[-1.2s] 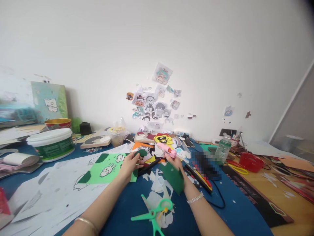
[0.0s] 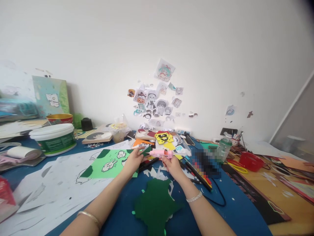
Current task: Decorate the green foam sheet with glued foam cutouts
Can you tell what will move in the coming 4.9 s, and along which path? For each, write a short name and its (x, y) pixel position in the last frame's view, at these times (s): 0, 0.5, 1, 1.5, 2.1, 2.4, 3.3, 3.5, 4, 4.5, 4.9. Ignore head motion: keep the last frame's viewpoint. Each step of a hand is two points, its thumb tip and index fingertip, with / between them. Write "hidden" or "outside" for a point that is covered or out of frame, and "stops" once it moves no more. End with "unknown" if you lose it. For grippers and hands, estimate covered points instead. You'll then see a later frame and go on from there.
small dark green foam cutout: (147, 150) (147, 151) (147, 151) (148, 150) (146, 154) (138, 157) (112, 166) (111, 166) (111, 174) (111, 176) (112, 177)
pink hot glue gun: (163, 153) (164, 152) (164, 153) (166, 154) (158, 160) stops
left hand: (145, 156)/(146, 147) (145, 156)/(146, 148) (144, 155)/(146, 148) (146, 153)/(146, 148) (147, 155)/(144, 155) (134, 162)/(144, 155) (105, 170)/(116, 169) (104, 170)/(114, 170) (103, 167)/(106, 157) (108, 178)/(111, 173) (107, 179)/(112, 173)
right hand: (161, 155)/(165, 166) (162, 155)/(165, 164) (163, 154)/(164, 163) (164, 157)/(167, 158) (155, 153)/(153, 154) (146, 153)/(145, 157) (115, 160)/(117, 162) (114, 159)/(116, 161) (117, 169)/(116, 171) (117, 172)/(117, 174) (117, 173)/(119, 174)

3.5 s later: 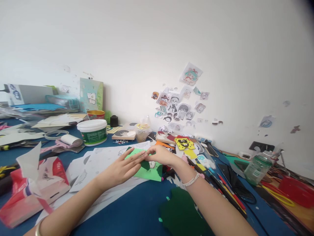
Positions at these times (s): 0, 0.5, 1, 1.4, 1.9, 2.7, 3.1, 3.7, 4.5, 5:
small dark green foam cutout: (145, 166) (140, 172) (140, 174) (140, 175) (140, 175) (147, 173) stops
left hand: (135, 167)/(144, 169) (131, 163)/(133, 154) (135, 175)/(137, 170) (134, 176)/(137, 170) (134, 175)/(137, 171) (137, 177)/(141, 177) (148, 198)/(148, 178) (140, 179)/(147, 171) (142, 190)/(151, 178) (141, 192)/(149, 176)
right hand: (144, 159)/(145, 160) (143, 167)/(143, 170) (142, 170)/(143, 172) (142, 171)/(144, 173) (143, 171)/(143, 174) (145, 166)/(143, 169) (162, 166)/(161, 169) (179, 212)/(173, 205) (152, 193)/(148, 179) (150, 192)/(147, 179)

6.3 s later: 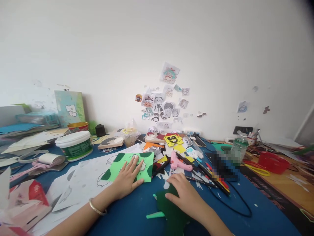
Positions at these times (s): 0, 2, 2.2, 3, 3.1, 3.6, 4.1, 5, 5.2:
light green foam sheet with cartoon cutouts: (129, 168) (133, 163) (136, 157) (138, 172) (139, 174) (154, 187) (157, 200) (154, 198) (154, 197)
large dark green foam scrap: (172, 208) (171, 146) stops
pink hot glue gun: (177, 163) (177, 163) (177, 163) (177, 163) (177, 163) (177, 163) (177, 163) (183, 154) (186, 153)
right hand: (167, 193)/(165, 184) (152, 160)/(152, 159) (154, 153)/(155, 152) (158, 153)/(158, 148) (156, 152)/(159, 151) (170, 163)/(172, 162) (183, 167)/(181, 162) (185, 158)/(187, 163) (189, 154)/(190, 164)

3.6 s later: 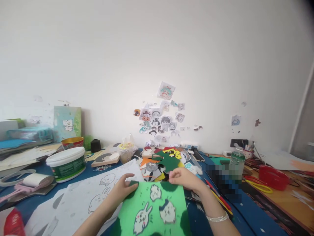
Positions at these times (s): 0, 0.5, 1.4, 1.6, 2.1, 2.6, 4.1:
light green foam sheet with cartoon cutouts: (152, 212) (155, 229) (152, 227) (152, 226) (151, 224) (152, 228) (152, 228)
pink hot glue gun: (177, 182) (177, 181) (183, 171) (186, 170) (166, 175) (151, 204) (147, 210)
left hand: (140, 183)/(135, 178) (141, 204)/(136, 204) (142, 196)/(137, 202) (141, 203)/(138, 202) (139, 193)/(137, 196) stops
right hand: (168, 182)/(171, 181) (183, 186)/(181, 180) (185, 176)/(187, 182) (188, 171)/(190, 183) (168, 182)/(165, 180) (156, 203)/(159, 204) (153, 204)/(160, 207)

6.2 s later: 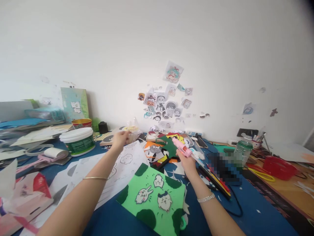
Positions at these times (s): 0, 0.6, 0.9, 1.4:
left hand: (137, 133)/(137, 139) (156, 168)/(155, 154) (152, 167)/(152, 152) (142, 224)/(151, 214)

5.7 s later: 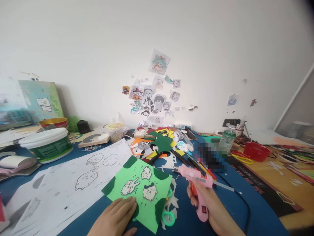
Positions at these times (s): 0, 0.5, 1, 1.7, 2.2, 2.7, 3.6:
light green foam sheet with cartoon cutouts: (139, 189) (139, 189) (139, 189) (139, 189) (138, 197) (139, 196) (135, 180)
pink hot glue gun: (197, 182) (204, 179) (201, 178) (203, 178) (189, 162) (189, 160) (172, 173)
right hand: (191, 178)/(189, 191) (197, 175)/(196, 186) (197, 174)/(195, 186) (199, 176)/(198, 184) (181, 164)/(182, 171) (182, 162)/(184, 162) (166, 159)/(161, 150)

